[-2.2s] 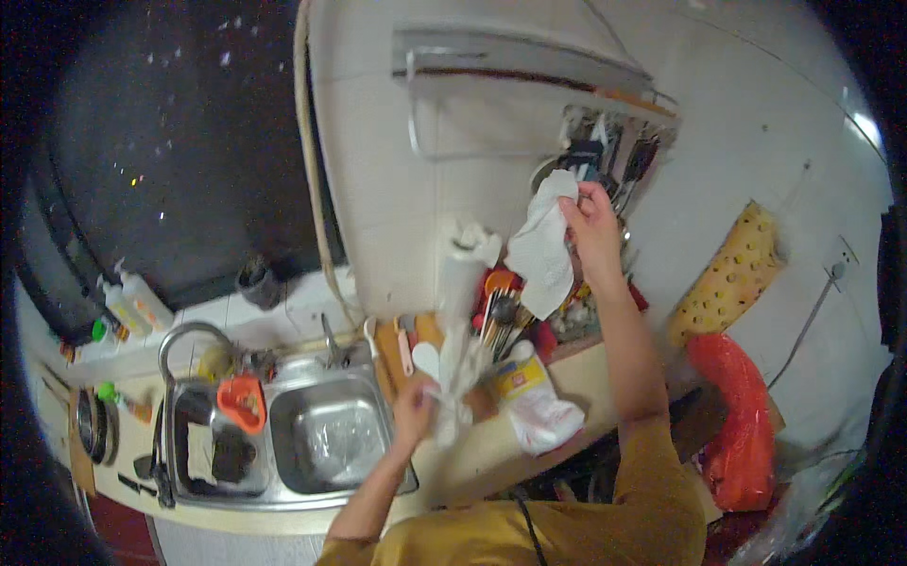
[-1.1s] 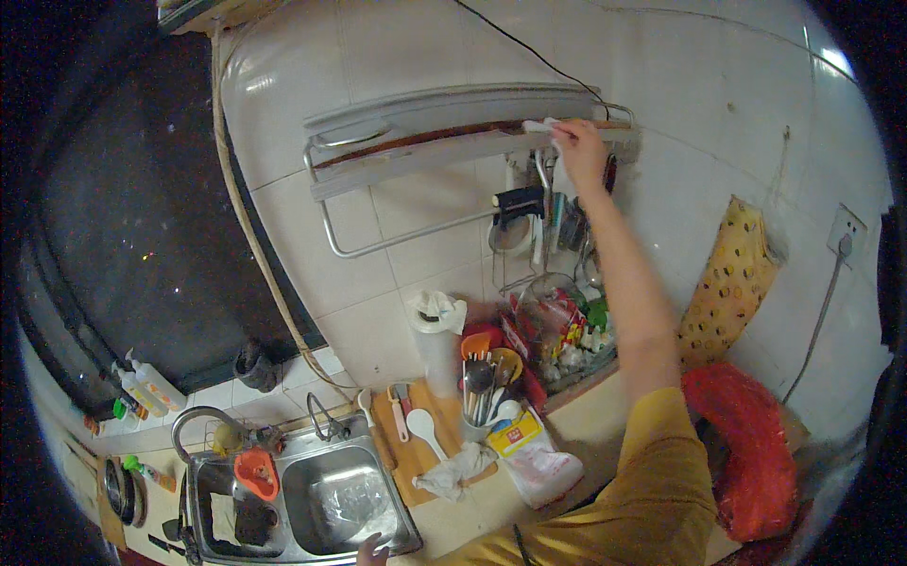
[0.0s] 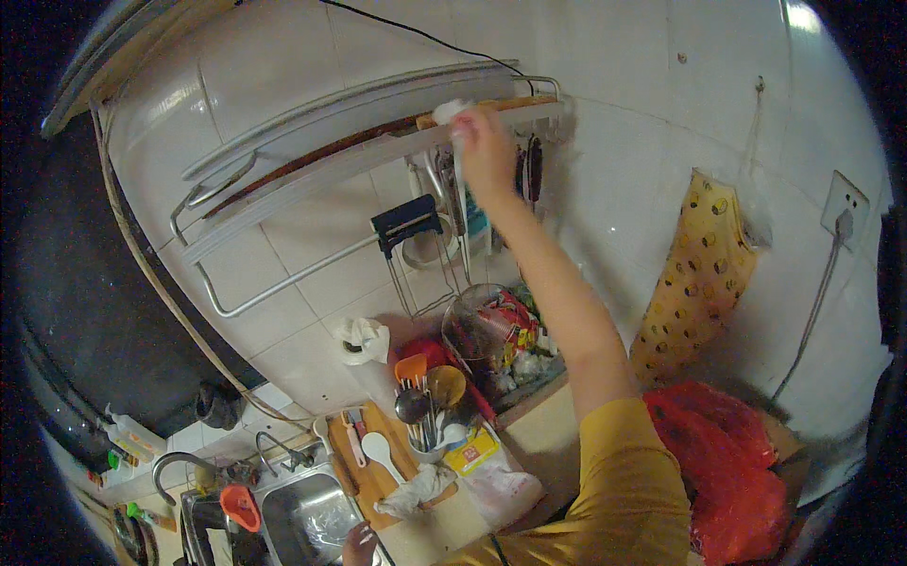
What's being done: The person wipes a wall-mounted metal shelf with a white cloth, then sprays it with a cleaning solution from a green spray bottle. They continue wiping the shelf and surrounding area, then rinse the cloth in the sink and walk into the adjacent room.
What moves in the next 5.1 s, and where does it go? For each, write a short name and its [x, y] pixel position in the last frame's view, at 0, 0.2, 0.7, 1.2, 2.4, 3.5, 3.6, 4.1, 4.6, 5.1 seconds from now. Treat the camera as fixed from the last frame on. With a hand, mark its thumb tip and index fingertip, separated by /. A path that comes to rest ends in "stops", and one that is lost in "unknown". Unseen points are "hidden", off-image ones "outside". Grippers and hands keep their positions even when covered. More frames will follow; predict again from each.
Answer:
white paper wipe: [452, 117] [544, 99] [324, 192] [244, 297] [229, 258] [228, 176] [222, 184] [220, 190] [239, 140] [236, 130]
left hand: [374, 542]/[367, 526] [371, 546]/[363, 531] [383, 542]/[376, 527] [360, 565]/[354, 555] [358, 548]/[357, 536] [345, 532]/[345, 522] [348, 532]/[349, 523] [339, 521]/[339, 510] [331, 512]/[333, 502] [337, 527]/[339, 517]
right hand: [462, 129]/[465, 123] [551, 105]/[555, 101] [344, 180]/[338, 159] [250, 303]/[250, 293] [221, 245]/[250, 253] [226, 164]/[226, 150] [220, 174]/[220, 162] [216, 177]/[215, 167] [241, 137]/[239, 116] [238, 132]/[246, 113]

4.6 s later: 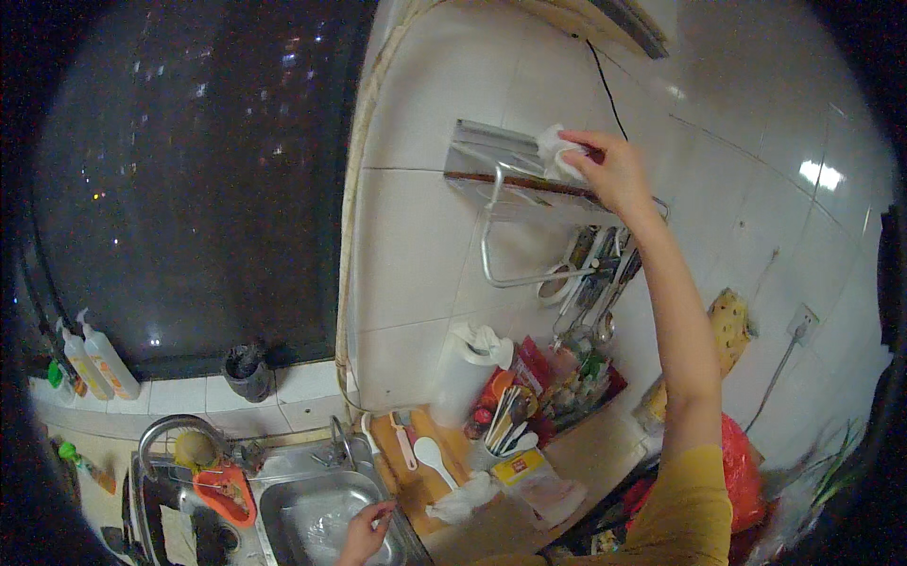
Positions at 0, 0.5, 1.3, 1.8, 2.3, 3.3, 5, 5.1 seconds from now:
white paper wipe: [558, 151] [541, 136] [531, 179] [474, 150] [475, 161] [505, 171] [490, 170] [481, 159]
left hand: [391, 518]/[391, 506] [402, 533]/[403, 522] [411, 541]/[410, 531] [417, 543]/[416, 531] [418, 546]/[417, 534] [414, 546]/[412, 534] [387, 557]/[387, 545] [383, 560]/[381, 548]
right hand: [571, 155]/[569, 136] [552, 142]/[553, 130] [533, 170]/[527, 170] [483, 155]/[474, 144] [482, 152]/[471, 143] [502, 166]/[507, 159] [490, 148]/[491, 144] [480, 142]/[479, 139]

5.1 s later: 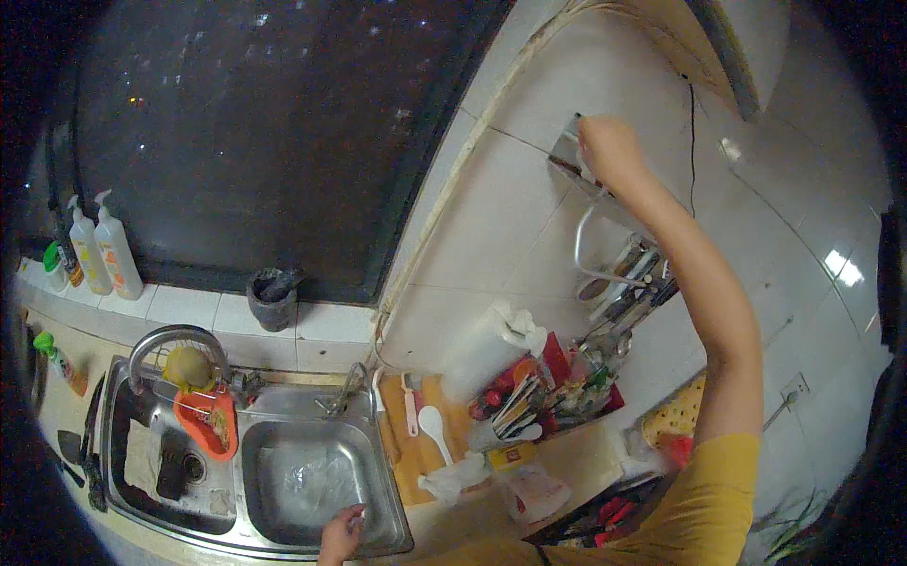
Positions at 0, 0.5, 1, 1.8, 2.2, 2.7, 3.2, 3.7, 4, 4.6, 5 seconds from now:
white paper wipe: [582, 156] [590, 161] [515, 293] [549, 157] [552, 170] [560, 171] [556, 164] [562, 172] [570, 188] [596, 267] [631, 214]
left hand: [362, 523]/[363, 510] [357, 528]/[357, 514] [492, 322]/[469, 278] [532, 157]/[550, 151] [532, 174]/[550, 172] [538, 182]/[563, 178] [539, 182]/[556, 171] [537, 170]/[553, 164] [551, 195]/[567, 186] [591, 289]/[594, 255] [495, 373]/[505, 345]
right hand: [586, 140]/[586, 137] [599, 148]/[597, 143] [546, 289]/[539, 276] [638, 406]/[649, 394] [631, 407]/[635, 402] [617, 408]/[620, 402] [617, 420]/[619, 416] [623, 417]/[625, 415] [605, 399]/[607, 396] [605, 278]/[618, 249] [632, 213]/[633, 205]

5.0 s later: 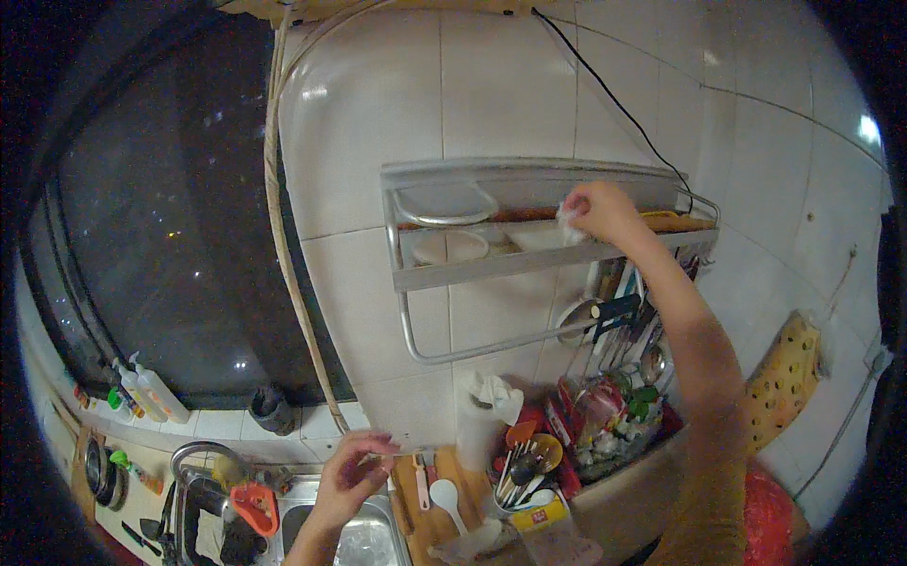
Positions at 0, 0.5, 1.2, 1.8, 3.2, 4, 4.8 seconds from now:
white paper wipe: [570, 222] [512, 224] [498, 228] [480, 228] [476, 241] [449, 246] [433, 250]
left hand: [388, 474]/[387, 449] [344, 520]/[344, 516] [369, 528]/[369, 526] [373, 525]/[371, 519] [390, 534]/[390, 530] [405, 548]/[408, 547] [409, 555]/[415, 554]
right hand: [570, 220]/[568, 209] [520, 205]/[523, 197] [497, 231]/[493, 220] [493, 240]/[484, 227] [485, 234]/[493, 231] [449, 250]/[454, 254] [451, 241]/[461, 235]

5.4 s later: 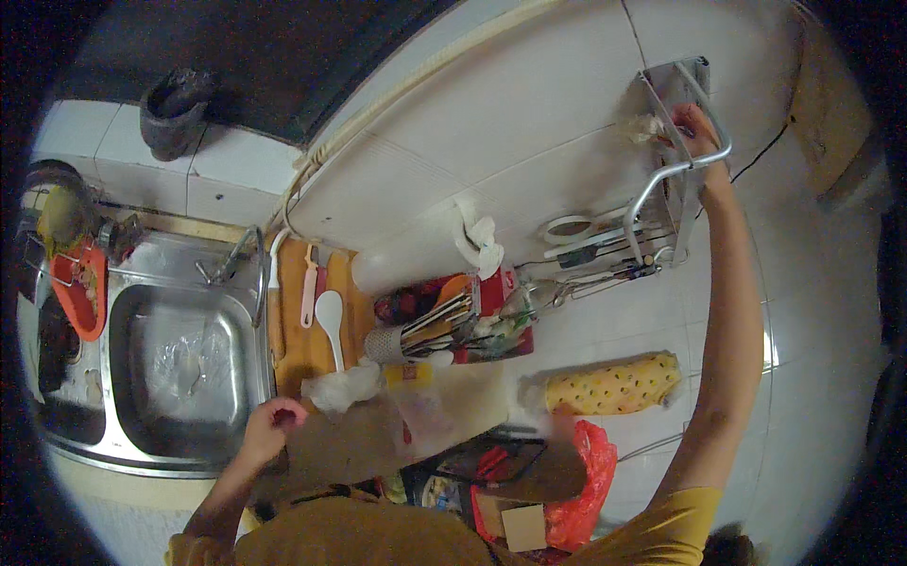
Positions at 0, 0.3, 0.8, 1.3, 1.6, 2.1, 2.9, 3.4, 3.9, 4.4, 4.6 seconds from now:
white paper wipe: [651, 130] [655, 145] [643, 124] [656, 146] [674, 159] [695, 162] [617, 182] [619, 176] [588, 212] [596, 204] [605, 246]
left hand: [291, 425]/[302, 418] [284, 431]/[293, 428] [268, 436]/[278, 431] [269, 441]/[278, 434] [265, 447]/[274, 442] [261, 445]/[269, 440] [261, 449]/[269, 445] [267, 451]/[276, 447] stops
right hand: [666, 124]/[669, 120] [661, 136]/[666, 131] [657, 117]/[668, 113] [695, 135]/[688, 130] [689, 140]/[674, 139] [706, 171]/[698, 155] [632, 211]/[634, 202] [635, 188]/[645, 175] [602, 221]/[610, 217] [615, 206]/[621, 201] [618, 243]/[625, 238]

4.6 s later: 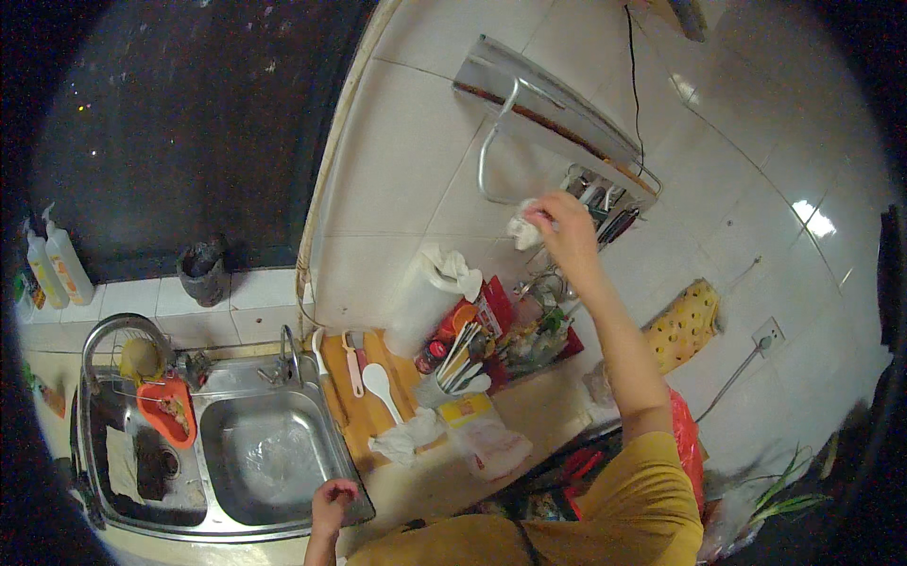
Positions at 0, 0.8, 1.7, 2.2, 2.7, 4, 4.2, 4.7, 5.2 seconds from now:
white paper wipe: [524, 225] [573, 144] [518, 92] [528, 116] [508, 100] [517, 85] [509, 84] [495, 41] [540, 76]
left hand: [349, 496]/[354, 489] [340, 490]/[340, 483] [340, 491]/[339, 487] [348, 510]/[346, 502] [357, 517]/[356, 509] [349, 518]/[350, 514] [351, 516]/[351, 510] [344, 511]/[336, 506] [347, 498]/[339, 492]
right hand: [533, 216]/[537, 209] [591, 137]/[590, 128] [511, 85]/[515, 74] [531, 99]/[531, 94] [515, 88]/[518, 84] [520, 80]/[516, 76] [516, 80]/[511, 79] [505, 44]/[501, 29] [548, 79]/[544, 77]

